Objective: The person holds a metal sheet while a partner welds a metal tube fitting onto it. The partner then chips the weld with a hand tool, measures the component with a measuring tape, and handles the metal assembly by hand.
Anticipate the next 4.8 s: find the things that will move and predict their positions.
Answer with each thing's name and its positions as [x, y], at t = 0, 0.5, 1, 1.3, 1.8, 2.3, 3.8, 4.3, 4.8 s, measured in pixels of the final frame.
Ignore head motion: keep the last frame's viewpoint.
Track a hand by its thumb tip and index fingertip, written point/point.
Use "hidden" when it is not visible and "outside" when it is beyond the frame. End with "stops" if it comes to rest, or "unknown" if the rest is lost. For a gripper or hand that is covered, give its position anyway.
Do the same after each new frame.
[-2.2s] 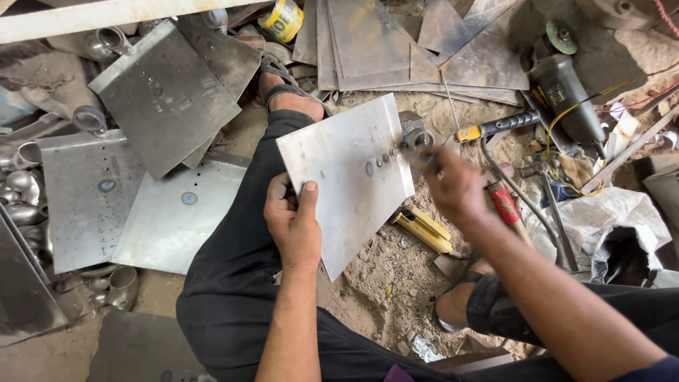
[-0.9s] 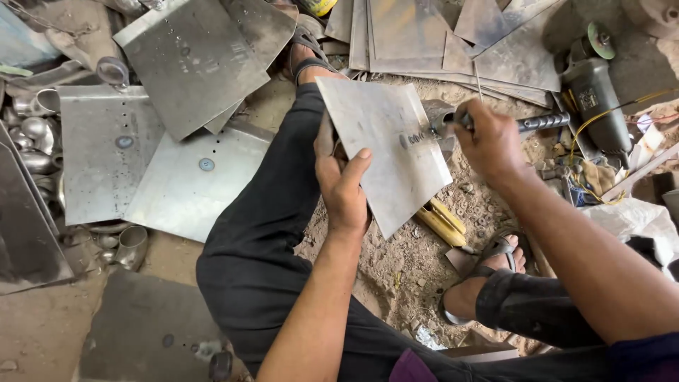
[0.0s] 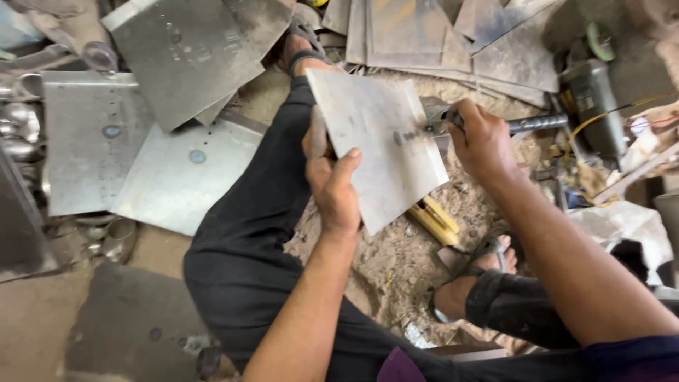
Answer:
steel hoe blade with welded tube socket: [380, 143] [378, 149] [375, 153] stops
flat metal chisel with blue marking: [441, 121] [442, 124] [445, 134] [462, 173] [484, 97] [457, 120] [458, 144] [450, 144] [446, 145]
left hand: [354, 161]/[321, 111] [359, 160]/[322, 112] [348, 157]/[317, 112] [333, 156]/[311, 112] [331, 158]/[308, 114] stops
right hand: [448, 127]/[456, 125] [453, 120]/[456, 122] [453, 141]/[458, 136] [460, 170]/[471, 165] [489, 118]/[498, 117] [464, 134]/[472, 132] [458, 149]/[456, 145] stops

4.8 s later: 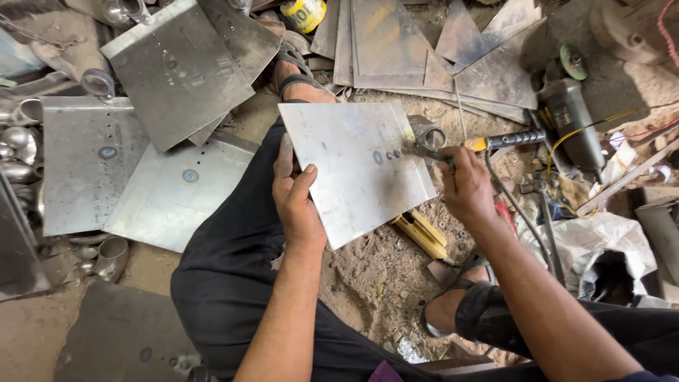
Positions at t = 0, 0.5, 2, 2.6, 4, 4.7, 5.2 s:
steel hoe blade with welded tube socket: [358, 167] [356, 166] [388, 176] [398, 173] [488, 156] [445, 82] [449, 70]
flat metal chisel with blue marking: [431, 155] [465, 196] [445, 211] stops
left hand: [312, 168]/[292, 131] [311, 171]/[291, 132] [332, 210]/[322, 155] [342, 165]/[335, 145] [437, 132]/[397, 129] [405, 40]/[365, 55] outside/[374, 3]
right hand: [442, 161]/[444, 157] [462, 173]/[471, 165] [426, 219]/[413, 217] [452, 221]/[453, 200] [542, 164]/[544, 163] [550, 27]/[571, 14] outside

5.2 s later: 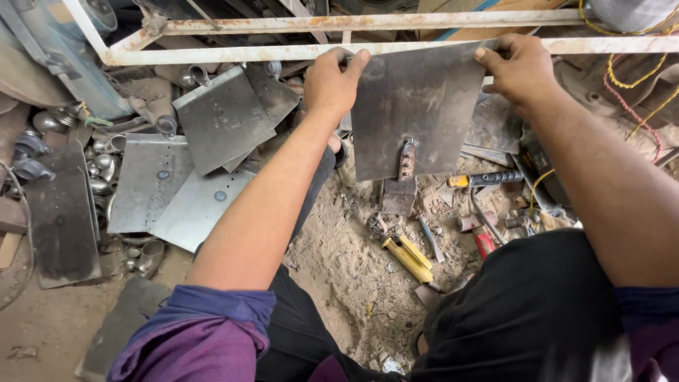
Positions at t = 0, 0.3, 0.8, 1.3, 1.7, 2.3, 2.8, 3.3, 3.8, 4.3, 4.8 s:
steel hoe blade with welded tube socket: [414, 112] [410, 115] [406, 119] [418, 110] [428, 107] [406, 111] [413, 110] [398, 113] [395, 119] [401, 111] [408, 108]
left hand: [366, 52]/[353, 68] [363, 58]/[354, 60] [361, 64]/[350, 63] [394, 64]/[379, 63] [403, 67]/[387, 65] [381, 73]/[368, 71] [385, 77]/[379, 72] [350, 77]/[348, 68] [340, 81]/[340, 61] [346, 95]/[342, 85] [357, 101]/[351, 79]
right hand: [475, 53]/[477, 57] [478, 54]/[483, 51] [498, 46]/[507, 35] [475, 105]/[484, 43] [389, 191]/[410, 125] [422, 133]/[433, 87] [454, 99]/[464, 89] [456, 98]/[469, 70] [442, 117]/[470, 118] [450, 118]/[480, 121] [457, 121]/[470, 99]

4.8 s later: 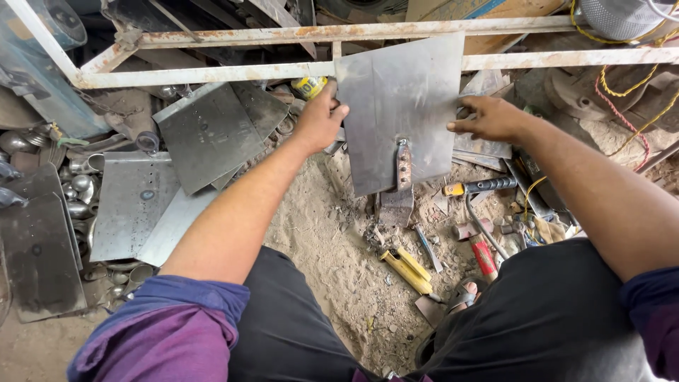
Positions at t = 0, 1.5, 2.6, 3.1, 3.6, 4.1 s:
left hand: [347, 110]/[340, 88] [335, 167]/[335, 146] [336, 171]/[338, 146] [337, 172]/[336, 152] [354, 150]/[343, 149] [351, 139]/[343, 146]
right hand: [449, 126]/[460, 103] [467, 145]/[468, 131] [465, 148]/[467, 130] [463, 150]/[465, 126] [451, 137]/[459, 139] [456, 130]/[456, 136]

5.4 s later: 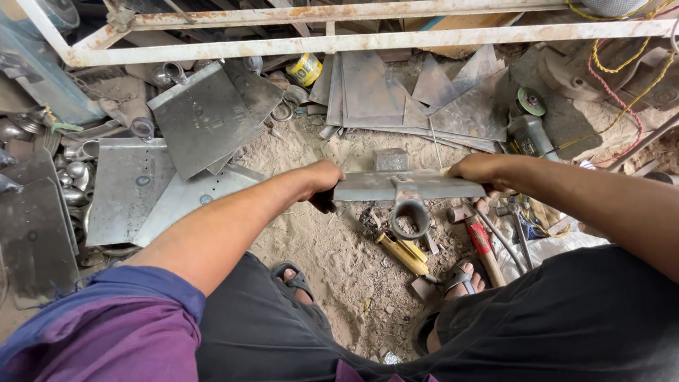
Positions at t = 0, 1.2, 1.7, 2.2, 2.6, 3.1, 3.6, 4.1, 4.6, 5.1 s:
steel hoe blade with welded tube socket: [407, 186] [394, 170] [395, 167] [393, 169] [395, 145] [395, 139] [394, 139] [396, 137] [395, 140] [394, 143]
left hand: [341, 173]/[339, 184] [345, 184]/[339, 193] [345, 182]/[338, 188] [343, 172]/[338, 182] [344, 155]/[340, 162] [347, 140]/[336, 152] [345, 138]/[335, 151] [347, 140]/[341, 157] stops
right hand: [452, 171]/[447, 185] [445, 184]/[449, 197] [441, 185]/[443, 194] [439, 187]/[444, 190] [441, 167]/[443, 170] [444, 162]/[446, 161] [443, 164]/[444, 165] stops

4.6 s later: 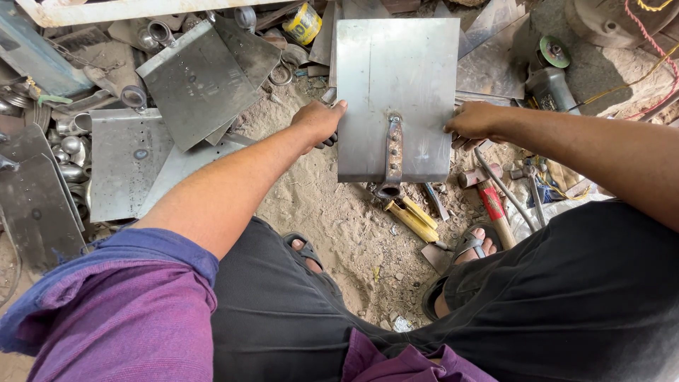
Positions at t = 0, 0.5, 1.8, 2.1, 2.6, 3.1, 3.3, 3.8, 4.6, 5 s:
steel hoe blade with welded tube socket: [396, 102] [395, 105] [401, 119] [398, 121] [392, 119] [392, 109] [389, 110] [389, 113] [378, 117] [378, 117]
left hand: [343, 104]/[333, 121] [345, 105]/[336, 126] [357, 118]/[348, 136] [356, 121]/[350, 141] [351, 120]/[338, 137] [346, 157]/[338, 155] [348, 163]/[339, 159] [349, 162]/[338, 158] [331, 153]/[323, 154] [319, 135]/[320, 137]
right hand: [448, 127]/[450, 131] [447, 127]/[448, 133] [449, 139]/[448, 145] [444, 136]/[444, 141] [448, 135]/[451, 129] [433, 171]/[453, 154] [436, 166]/[455, 150] [437, 166]/[445, 166] [446, 159]/[454, 155] [458, 157]/[464, 159]

